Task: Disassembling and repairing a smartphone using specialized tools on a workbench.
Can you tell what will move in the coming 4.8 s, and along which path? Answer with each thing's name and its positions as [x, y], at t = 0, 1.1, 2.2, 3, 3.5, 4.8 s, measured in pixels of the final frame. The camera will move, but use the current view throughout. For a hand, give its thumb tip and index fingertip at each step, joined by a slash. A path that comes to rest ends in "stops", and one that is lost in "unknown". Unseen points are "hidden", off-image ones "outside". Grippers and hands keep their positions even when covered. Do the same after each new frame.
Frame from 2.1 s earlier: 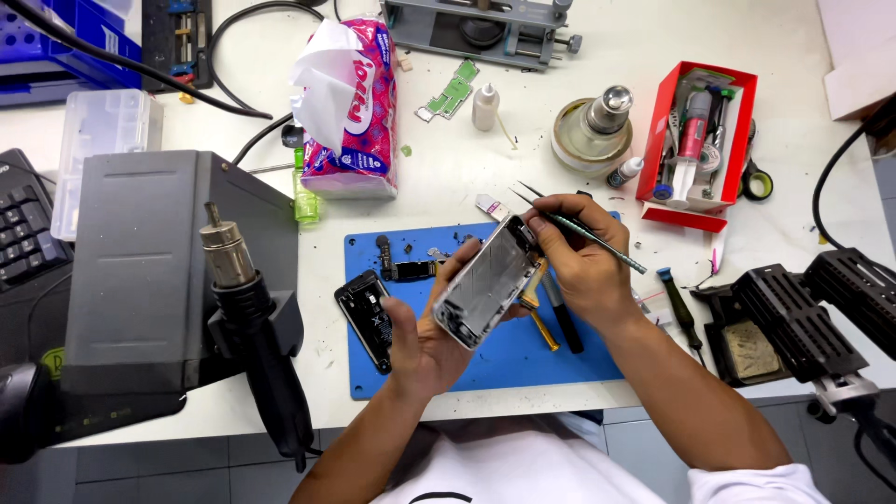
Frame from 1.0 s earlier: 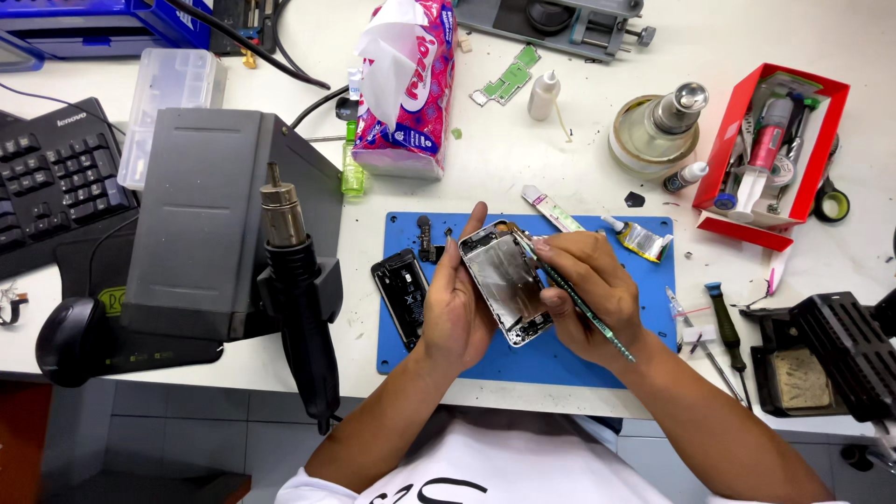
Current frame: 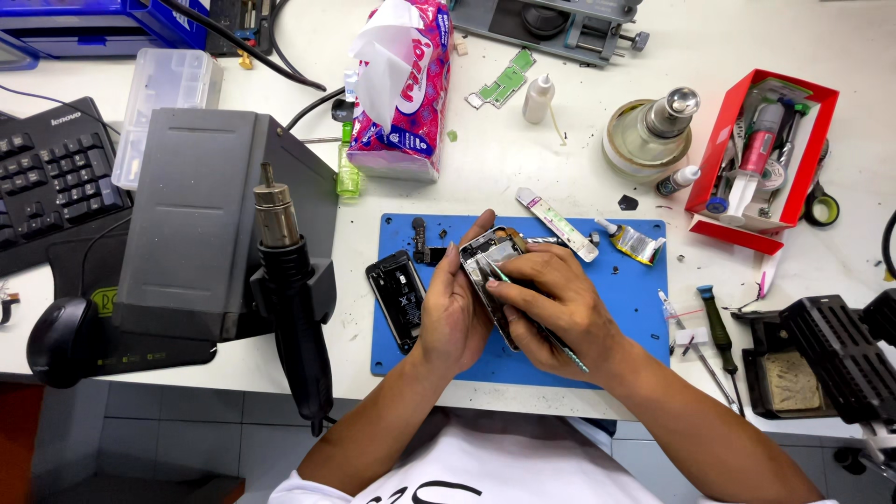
green metal tweezers: [539, 319] [518, 323] [507, 321] [509, 322] [511, 321] [519, 317]
right hand: [506, 305]/[488, 289] [486, 300]/[480, 280] [483, 296]/[475, 284] [488, 298]/[475, 287] [488, 299]/[475, 290] [481, 301]/[484, 275]

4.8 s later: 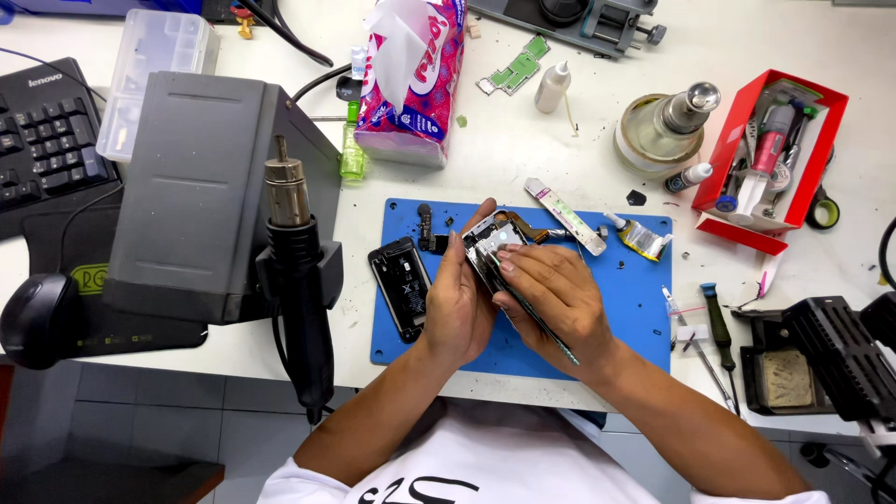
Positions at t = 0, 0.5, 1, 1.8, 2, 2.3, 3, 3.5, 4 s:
green metal tweezers: [531, 308] [528, 308] [529, 308] [529, 309] [530, 306] [530, 306] [530, 313] [537, 304] [549, 301]
right hand: [491, 290]/[496, 264] [491, 290]/[496, 264] [492, 290]/[497, 264] [490, 291]/[497, 266] [492, 290]/[499, 265] [493, 290]/[496, 264] [492, 296]/[491, 275] [502, 289]/[505, 264] [516, 287]/[516, 261]

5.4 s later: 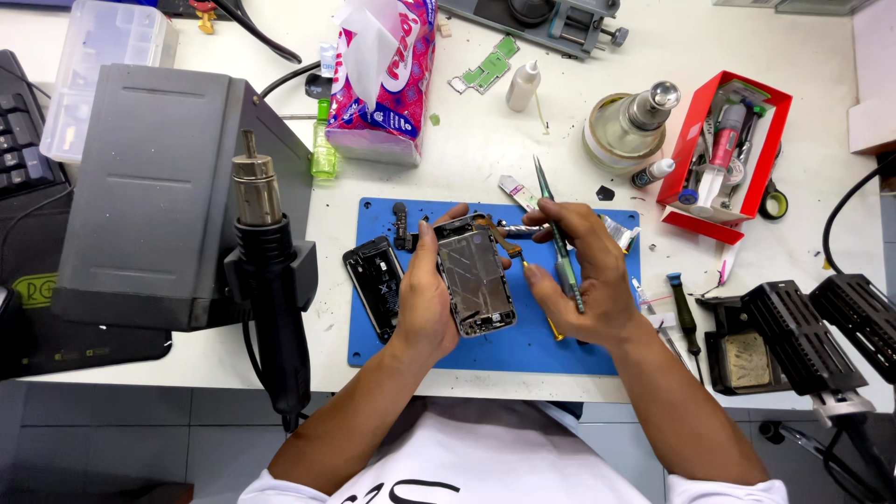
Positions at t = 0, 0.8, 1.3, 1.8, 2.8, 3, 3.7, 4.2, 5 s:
opened phone chassis with flex cable: [473, 277] [498, 316] [485, 308] [488, 303] [486, 301] [490, 301] [488, 302] [489, 299] [484, 317]
green metal tweezers: [559, 238] [593, 246] [581, 240] stops
gold precision screwdriver: [545, 311] [545, 311] [543, 291] [573, 299] [566, 246] [544, 247] [523, 261] [524, 259] [540, 266]
left hand: [424, 227]/[467, 206] [528, 353]/[498, 243] [502, 330]/[491, 264] [505, 325]/[492, 264] [509, 326]/[490, 264] [511, 324]/[500, 263] [510, 325]/[496, 266] [513, 325]/[494, 264] [519, 277]/[521, 270]
right hand: [528, 262]/[541, 200] [584, 284]/[590, 247] [536, 292]/[532, 271] [568, 287]/[548, 280] [545, 263]/[600, 206] [529, 262]/[566, 211] [515, 275]/[521, 243] [517, 268]/[524, 237] [525, 267]/[518, 247]

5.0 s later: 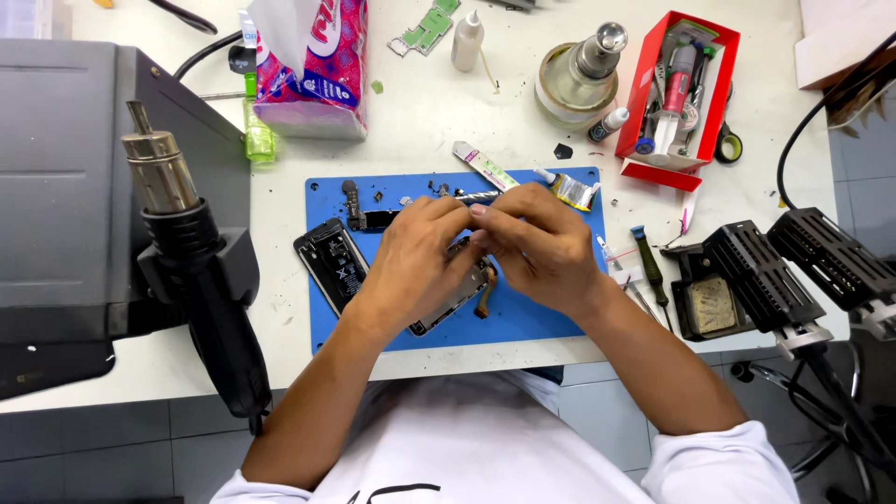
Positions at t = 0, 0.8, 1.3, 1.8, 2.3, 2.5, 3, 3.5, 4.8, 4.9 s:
gold precision screwdriver: [483, 224] [486, 223] [482, 222] [480, 221] [484, 228] [485, 226] [486, 221] [493, 214] [528, 197] [528, 198]
left hand: [479, 245]/[480, 237] [485, 245]/[485, 229] [479, 246]/[480, 227] [439, 232]/[467, 215] [441, 236]/[467, 221] [444, 235]/[469, 223] [445, 236]/[467, 225] [442, 234]/[462, 223] [438, 220]/[435, 223] [441, 223]/[439, 223]
right hand: [480, 232]/[470, 211] [488, 231]/[475, 204] [482, 230]/[472, 192] [478, 226]/[469, 193] [480, 238]/[482, 197] [482, 234]/[485, 194] [486, 229]/[488, 190] [490, 224]/[498, 178] [528, 199]/[564, 153] [525, 200]/[563, 154]

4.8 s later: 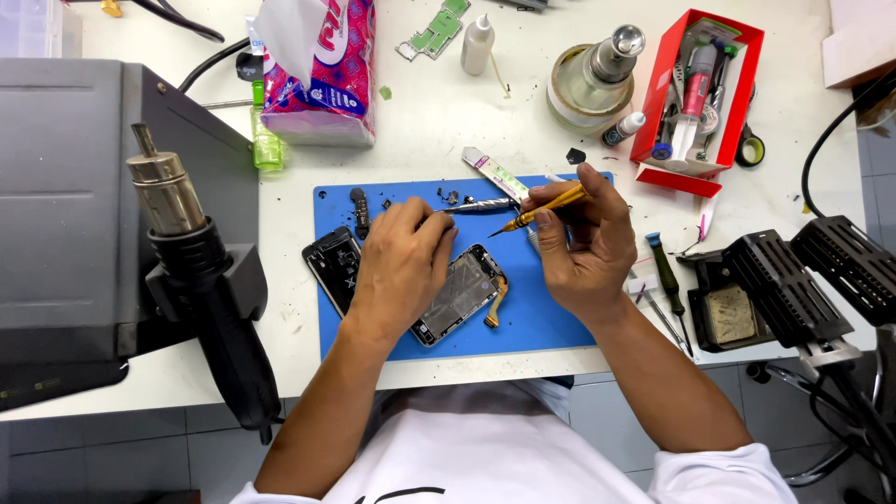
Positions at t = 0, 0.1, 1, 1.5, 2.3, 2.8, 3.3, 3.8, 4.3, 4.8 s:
opened phone chassis with flex cable: [454, 295] [454, 295] [457, 295] [459, 298] [461, 298] [461, 298] [463, 300] [476, 289] [476, 293] [465, 299]
gold precision screwdriver: [543, 210] [544, 211] [530, 231] [520, 241] [518, 271] [523, 281] [518, 272] [527, 268] [523, 275] [523, 275]
left hand: [450, 230]/[447, 233] [453, 232]/[452, 233] [470, 240]/[472, 238] [476, 257]/[477, 248] [477, 257]/[479, 246] [468, 240]/[478, 230] [482, 247]/[496, 218] [495, 284]/[524, 244] [510, 289]/[522, 267] [475, 247]/[497, 234]
right hand: [544, 212]/[582, 166] [540, 213]/[581, 167] [522, 232]/[535, 197] [513, 243]/[513, 221] [506, 278]/[507, 267] [516, 279]/[513, 274] [514, 277]/[509, 261] [530, 271]/[519, 248] [524, 282]/[512, 268] [526, 275]/[519, 260]

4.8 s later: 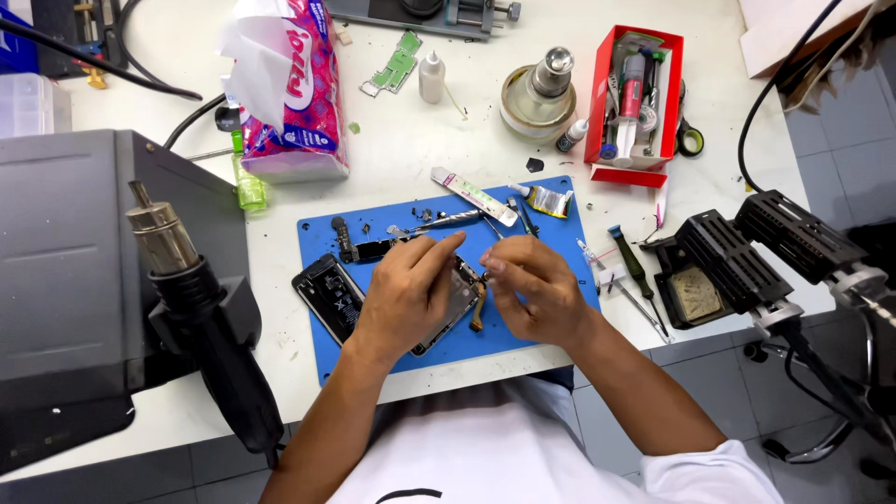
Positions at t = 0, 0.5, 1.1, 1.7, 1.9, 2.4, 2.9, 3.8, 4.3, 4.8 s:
gold precision screwdriver: [489, 274] [489, 278] [492, 270] [490, 275] [488, 275] [490, 275] [501, 268] [525, 254] [531, 250] [516, 259]
left hand: [446, 256]/[464, 242] [461, 257]/[468, 238] [457, 258]/[464, 241] [456, 258]/[461, 242] [458, 259]/[462, 243] [458, 262]/[464, 247] [463, 263]/[471, 249] [471, 282]/[474, 267] [464, 269]/[463, 269] [459, 265]/[458, 264]
right hand: [493, 275]/[481, 261] [490, 276]/[478, 262] [488, 274]/[485, 250] [491, 279]/[482, 264] [487, 278]/[480, 261] [491, 280]/[486, 262] [492, 277]/[493, 249] [512, 263]/[544, 218] [523, 258]/[570, 213] [502, 263]/[523, 228]

